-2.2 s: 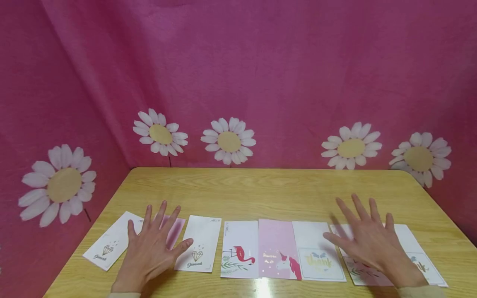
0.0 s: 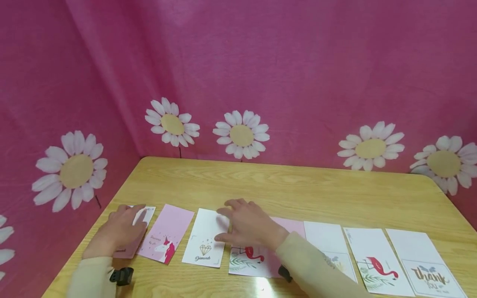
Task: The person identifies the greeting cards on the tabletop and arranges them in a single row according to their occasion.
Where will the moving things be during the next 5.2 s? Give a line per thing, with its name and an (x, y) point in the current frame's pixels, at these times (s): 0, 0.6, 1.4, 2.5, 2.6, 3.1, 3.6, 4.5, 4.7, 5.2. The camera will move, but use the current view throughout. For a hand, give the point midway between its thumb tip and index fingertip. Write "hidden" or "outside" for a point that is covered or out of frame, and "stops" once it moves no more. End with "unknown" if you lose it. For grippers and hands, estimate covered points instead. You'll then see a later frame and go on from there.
pink unicorn greeting card: (167, 233) (167, 233) (165, 226) (163, 191) (164, 189) (164, 182) (156, 177) (158, 178) stops
left hand: (153, 212) (175, 215) (167, 219) (159, 184) (161, 181) (162, 184) (156, 181) (156, 185) (157, 184) (169, 172)
right hand: (221, 221) (194, 212) (191, 209) (186, 191) (187, 188) (182, 188) (173, 192) (170, 190) (170, 188) (185, 190)

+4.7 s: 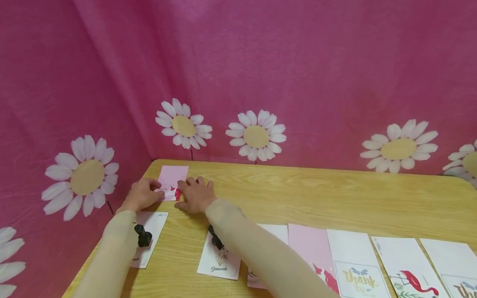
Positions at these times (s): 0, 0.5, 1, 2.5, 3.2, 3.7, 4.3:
pink unicorn greeting card: (312, 255) (312, 255) (312, 255) (312, 255) (312, 255) (312, 255) (320, 260)
left hand: (169, 188) (180, 175) (203, 184) (271, 219) (297, 230) (295, 235) (303, 230)
right hand: (182, 191) (197, 195) (230, 193) (304, 224) (320, 238) stops

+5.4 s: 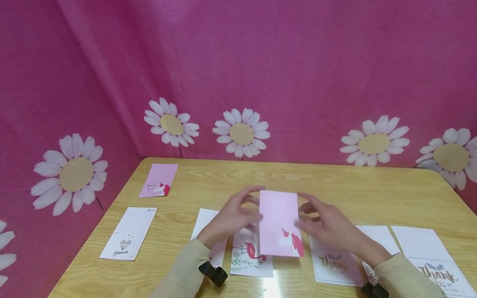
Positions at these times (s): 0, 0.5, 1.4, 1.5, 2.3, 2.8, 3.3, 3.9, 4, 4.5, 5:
pink unicorn greeting card: (280, 223) (271, 208) (242, 188) (237, 186) (212, 178) (197, 177) (192, 179) (186, 179) stops
left hand: (267, 200) (255, 188) (231, 184) (227, 182) (204, 179) (190, 178) (181, 175) stops
right hand: (296, 206) (287, 202) (259, 186) (254, 184) (228, 177) (208, 182) (207, 190) (198, 190) stops

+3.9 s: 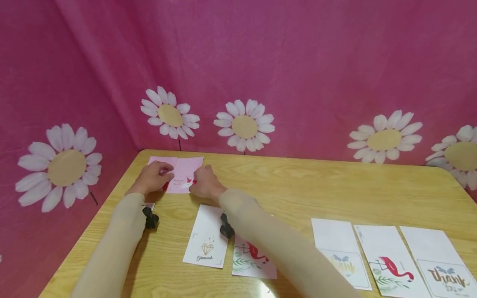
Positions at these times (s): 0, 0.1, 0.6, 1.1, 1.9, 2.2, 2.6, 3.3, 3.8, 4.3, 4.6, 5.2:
white diamond greeting card: (115, 241) (115, 241) (115, 241) (115, 241) (115, 241) (123, 231) (131, 238) (142, 248) (138, 249) (144, 246) (151, 239) (192, 220)
left hand: (179, 170) (180, 171) (180, 170) (180, 170) (155, 185) (136, 209) (147, 219) (156, 219) (150, 216) (152, 212) (148, 203) (171, 184)
right hand: (198, 186) (199, 186) (199, 187) (199, 185) (196, 178) (187, 190) (173, 208) (177, 224) (177, 222) (177, 218) (179, 201) (204, 182)

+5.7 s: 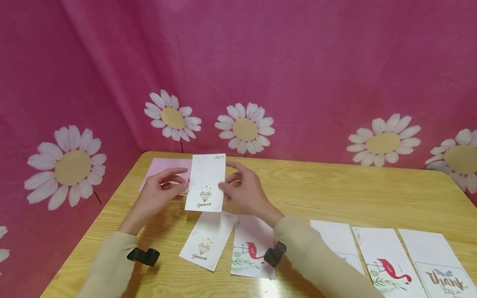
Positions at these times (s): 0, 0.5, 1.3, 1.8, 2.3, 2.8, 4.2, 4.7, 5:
white diamond greeting card: (206, 182) (214, 177) (220, 173) stops
left hand: (193, 176) (205, 173) (214, 170) (215, 174) (215, 175) (214, 176) (213, 216) (211, 213) (207, 215)
right hand: (225, 173) (233, 169) (236, 168) (232, 173) (230, 176) (232, 183) (234, 206) (231, 213) (232, 213)

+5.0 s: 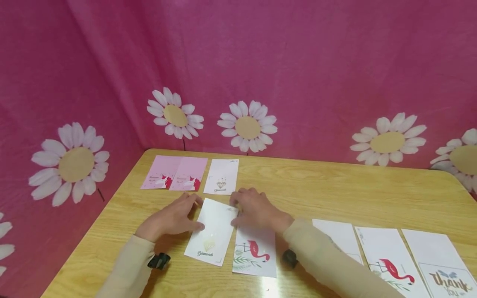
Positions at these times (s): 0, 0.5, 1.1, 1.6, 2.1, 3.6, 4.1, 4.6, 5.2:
white diamond greeting card: (212, 231) (212, 229) (213, 228) (218, 211) (231, 197) (254, 174) (258, 173) (256, 175) (252, 177)
left hand: (209, 213) (208, 212) (212, 206) (212, 193) (221, 182) (245, 163) (241, 165) (240, 172) (241, 170)
right hand: (234, 211) (234, 212) (234, 211) (240, 193) (251, 185) (271, 169) (274, 166) (270, 170) (265, 177)

